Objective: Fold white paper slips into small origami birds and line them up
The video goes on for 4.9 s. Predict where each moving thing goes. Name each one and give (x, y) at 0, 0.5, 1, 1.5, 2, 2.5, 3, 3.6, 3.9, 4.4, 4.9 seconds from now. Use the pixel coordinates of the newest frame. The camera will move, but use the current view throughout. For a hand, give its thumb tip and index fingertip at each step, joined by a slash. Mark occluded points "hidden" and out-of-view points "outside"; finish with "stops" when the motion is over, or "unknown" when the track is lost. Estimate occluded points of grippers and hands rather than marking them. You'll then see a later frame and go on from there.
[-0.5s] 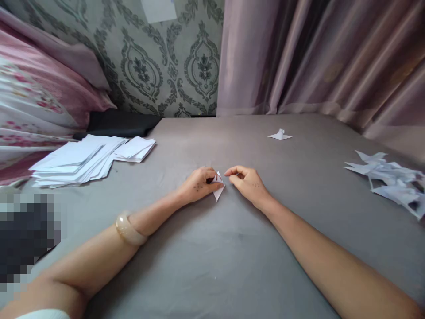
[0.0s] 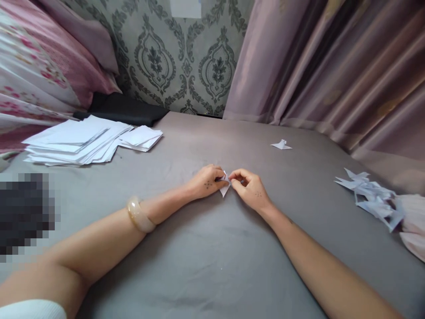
left hand: (228, 182)/(219, 187) (227, 182)/(224, 184) (224, 180)/(227, 179) (225, 179)/(228, 180) (226, 179)/(227, 182) (225, 178)/(228, 182) (227, 178)/(228, 183) (227, 178)/(228, 182) (227, 178)/(229, 181) (227, 178)/(230, 181) (227, 180)/(229, 178)
right hand: (233, 182)/(229, 179) (225, 172)/(227, 180) (226, 174)/(228, 182) (225, 176)/(230, 181) (225, 176)/(232, 180) (228, 178)/(232, 181) (229, 178)/(234, 182) (230, 179)/(236, 182) (233, 180)/(234, 182) stops

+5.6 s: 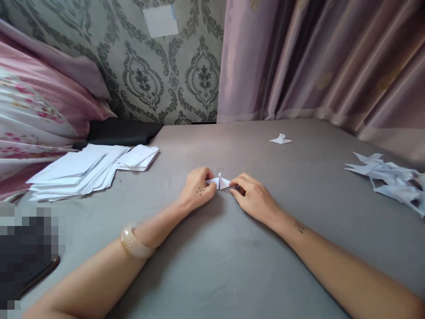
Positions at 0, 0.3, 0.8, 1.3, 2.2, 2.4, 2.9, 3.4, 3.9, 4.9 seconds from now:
white origami bird: (220, 183) (221, 183) (221, 189) (220, 192) (215, 193) (216, 193) (217, 194) (219, 193) (221, 193) (210, 179)
left hand: (210, 184)/(213, 182) (210, 185)/(213, 180) (223, 188)/(224, 181) (222, 186)/(225, 185) (221, 185)/(224, 187) (222, 185)/(225, 187) (223, 186)/(226, 187) (223, 186)/(228, 188) (223, 185)/(227, 188) (208, 177)/(206, 180)
right hand: (233, 190)/(230, 189) (228, 192)/(230, 190) (230, 185)/(223, 187) (230, 186)/(228, 185) (224, 181)/(226, 188) (225, 183)/(230, 190) (228, 184)/(229, 188) (228, 185)/(233, 188) (228, 185)/(233, 186) (232, 178)/(232, 182)

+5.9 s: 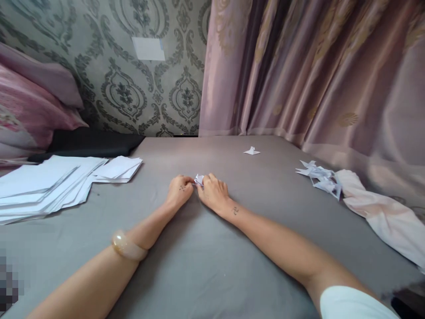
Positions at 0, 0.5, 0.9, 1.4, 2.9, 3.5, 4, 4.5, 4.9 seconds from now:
white origami bird: (199, 181) (217, 162) (233, 152) stops
left hand: (188, 185)/(196, 183) (188, 183)/(193, 181) (191, 183)/(194, 181) (195, 182)/(195, 182) (157, 167)/(155, 166) (83, 163)/(83, 160) (116, 174)/(116, 162) (117, 178)/(116, 162) (114, 174)/(116, 163)
right hand: (200, 184)/(203, 183) (223, 162)/(221, 163) (229, 154)/(234, 151) (230, 153)/(234, 151) (229, 187)/(227, 181) stops

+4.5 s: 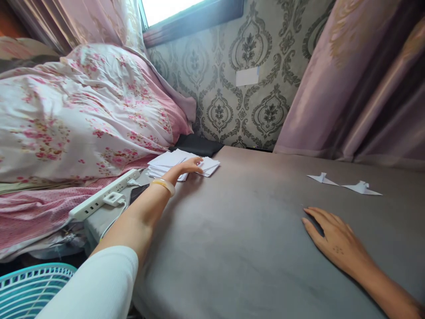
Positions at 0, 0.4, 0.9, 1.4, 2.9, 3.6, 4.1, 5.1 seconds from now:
white paper slip: (207, 164) (207, 164) (207, 164) (240, 160) (278, 221) (277, 222) (277, 222) (273, 220)
left hand: (203, 173)/(204, 161) (203, 169)/(204, 162) (202, 160)/(204, 160) (236, 152)/(234, 154) (267, 220)/(258, 225) (262, 228)/(265, 227) (263, 226)/(257, 222) (259, 208)/(258, 213)
right hand: (305, 221)/(304, 212) (304, 221)/(304, 212) (304, 221)/(304, 212) (306, 219)/(305, 206) (294, 226)/(302, 239) (293, 229)/(303, 237) (293, 228)/(297, 224) (294, 233)/(272, 223)

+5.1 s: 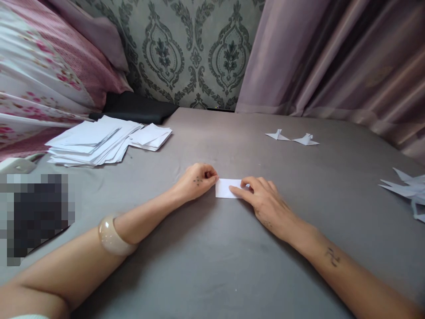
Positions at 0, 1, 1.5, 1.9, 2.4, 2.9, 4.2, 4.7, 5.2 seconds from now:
white paper slip: (232, 188) (232, 189) (239, 188) (238, 187) (239, 190) (236, 188) (232, 189) (231, 190) (237, 195)
left hand: (217, 178)/(217, 183) (149, 137)/(151, 130) (236, 200)/(233, 199) (226, 195)/(227, 197) (221, 196)/(234, 187) (228, 196)/(228, 198) (245, 218)/(235, 196) (232, 201)/(228, 206) (230, 196)/(227, 193)
right hand: (251, 195)/(230, 191) (252, 197)/(230, 191) (256, 186)/(245, 181) (261, 190)/(247, 176) (261, 194)/(247, 190) (261, 207)/(244, 186) (243, 192)/(247, 195) (243, 193)/(234, 178) (246, 192)/(241, 183)

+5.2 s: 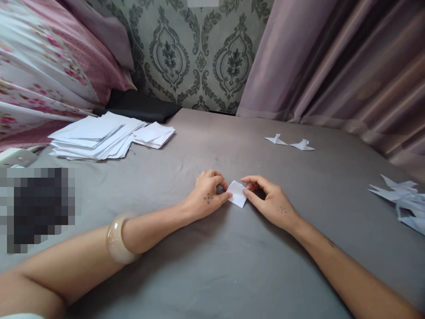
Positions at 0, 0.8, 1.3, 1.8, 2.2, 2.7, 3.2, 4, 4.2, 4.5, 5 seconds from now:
white paper slip: (237, 193) (247, 192) (249, 192) (249, 193) (249, 193) (248, 198) (238, 201) (245, 187) stops
left hand: (230, 194)/(227, 191) (246, 193)/(240, 190) (245, 192)/(238, 195) (246, 192)/(241, 195) (245, 192)/(239, 195) (248, 193)/(244, 192) (246, 186)/(241, 191) (247, 187)/(243, 200) (245, 185)/(242, 203) (243, 188)/(237, 190) (237, 174)/(233, 197)
right hand: (246, 190)/(242, 182) (255, 192)/(249, 192) (257, 192)/(252, 194) (255, 192)/(252, 194) (256, 191)/(252, 193) (251, 193)/(245, 194) (242, 195)/(237, 197) (252, 183)/(246, 184) (251, 183)/(245, 184) stops

